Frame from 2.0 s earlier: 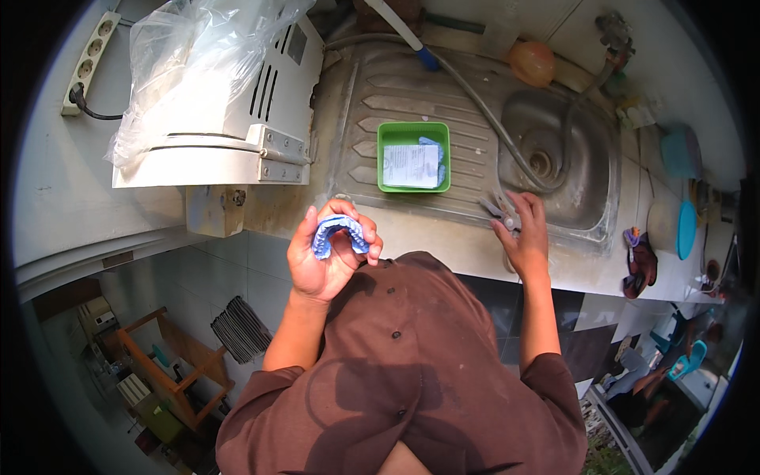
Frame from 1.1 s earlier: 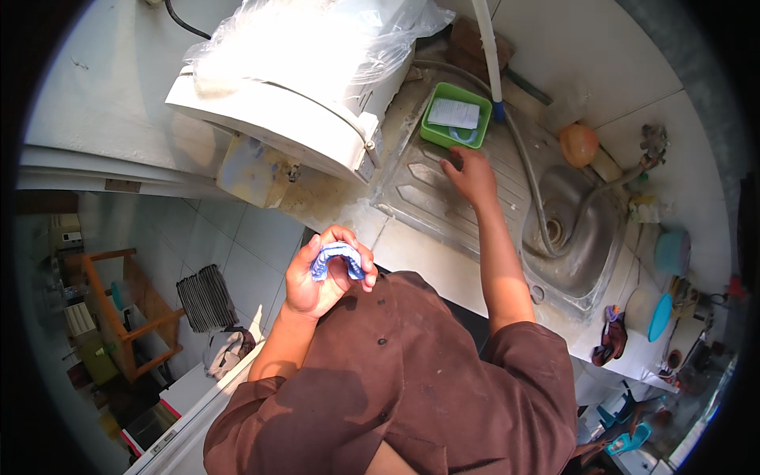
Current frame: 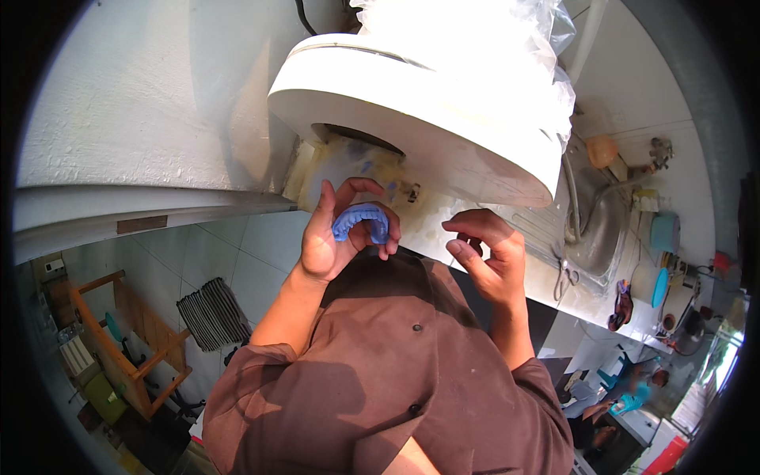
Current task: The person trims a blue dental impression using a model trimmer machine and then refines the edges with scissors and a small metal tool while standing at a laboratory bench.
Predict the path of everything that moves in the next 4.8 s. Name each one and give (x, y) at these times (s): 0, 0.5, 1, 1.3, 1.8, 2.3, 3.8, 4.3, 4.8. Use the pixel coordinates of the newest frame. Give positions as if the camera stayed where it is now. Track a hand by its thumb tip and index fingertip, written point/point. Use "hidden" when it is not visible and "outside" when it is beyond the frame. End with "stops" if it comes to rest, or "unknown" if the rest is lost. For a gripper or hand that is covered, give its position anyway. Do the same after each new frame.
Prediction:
blue dental arch model: (361, 217) (353, 210) (345, 195) (367, 183) (367, 180) (359, 190) (367, 193) (364, 188) (363, 201)
left hand: (318, 179)/(380, 191) (327, 160)/(380, 184) (315, 139)/(373, 165) (334, 157)/(356, 173) (350, 180)/(348, 195) (353, 179)/(349, 196) (337, 162)/(342, 174) (349, 211)/(344, 213) (356, 214)/(349, 228)
right hand: (451, 240)/(451, 223) (380, 208)/(374, 194) (370, 194)/(373, 182) (376, 186)/(382, 183) (372, 185)/(376, 168) (371, 179)/(368, 173) (384, 181)/(375, 171) (369, 190)/(373, 172) (371, 191)/(368, 177)

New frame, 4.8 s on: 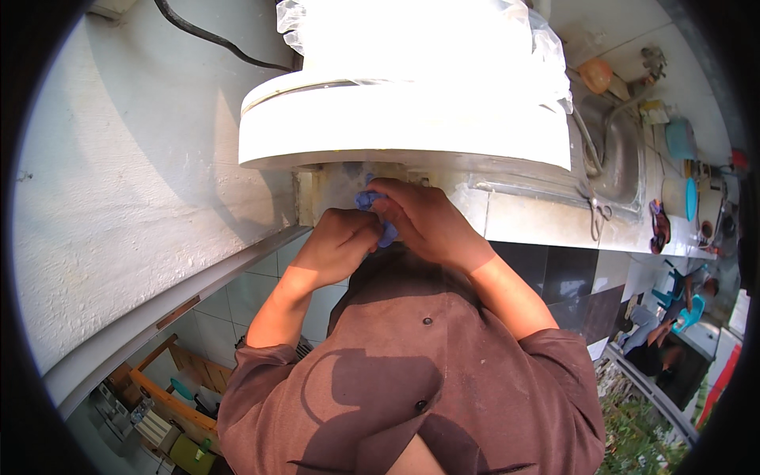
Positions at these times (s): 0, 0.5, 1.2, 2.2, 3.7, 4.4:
left hand: (374, 229)/(372, 243) (372, 229)/(375, 236) (369, 224)/(374, 234) (372, 217)/(379, 220) (351, 217)/(354, 222) (359, 214)/(361, 222)

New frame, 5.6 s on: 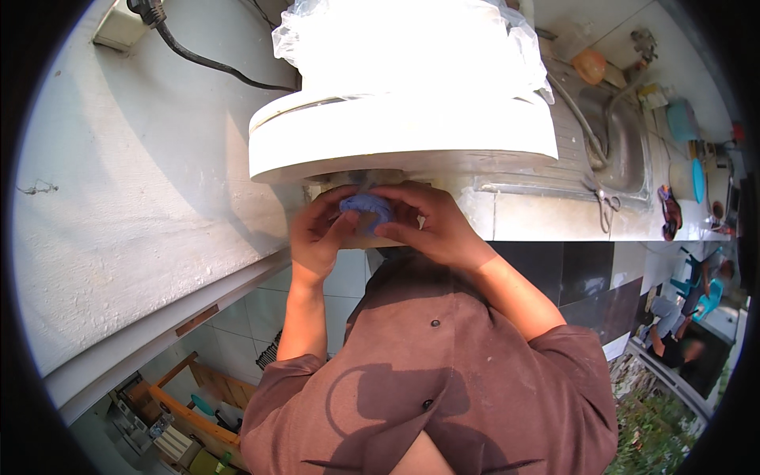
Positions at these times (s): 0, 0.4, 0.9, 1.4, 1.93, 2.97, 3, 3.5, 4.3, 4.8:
blue dental arch model: (366, 209) (369, 196) (376, 195) (378, 197) (362, 196) (392, 213) (391, 210) (373, 212) (372, 219) (376, 222)
left hand: (350, 208)/(350, 193) (341, 203)/(354, 195) (352, 212)/(357, 189) (359, 216)/(363, 192) (353, 212)/(355, 191) (376, 224)/(367, 189) (380, 226)/(370, 188) (382, 235)/(349, 200) (372, 233)/(359, 238) (383, 235)/(365, 246)
right hand: (380, 231)/(377, 192) (388, 219)/(380, 186) (404, 189)/(382, 180) (403, 194)/(385, 182) (387, 203)/(372, 195) (421, 224)/(416, 206) (421, 224)/(416, 206) (401, 217)/(399, 196) (396, 212)/(385, 177) (397, 211)/(377, 179)

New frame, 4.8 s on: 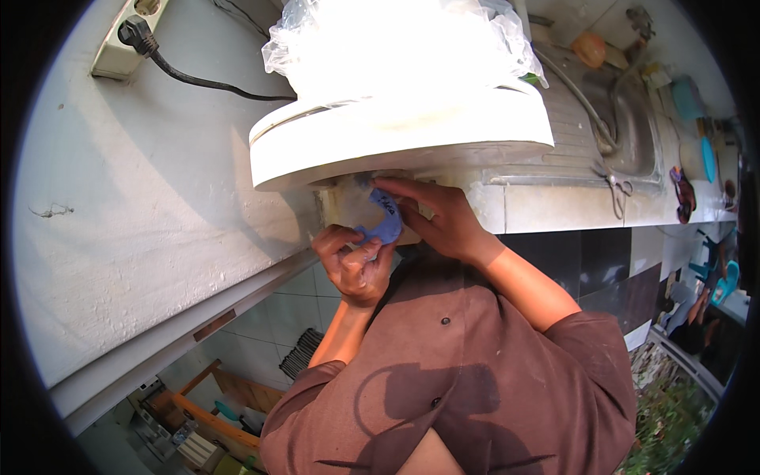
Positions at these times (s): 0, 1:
left hand: (393, 234)/(374, 246) (329, 223)/(313, 208)
right hand: (404, 210)/(381, 180) (518, 186)/(511, 179)

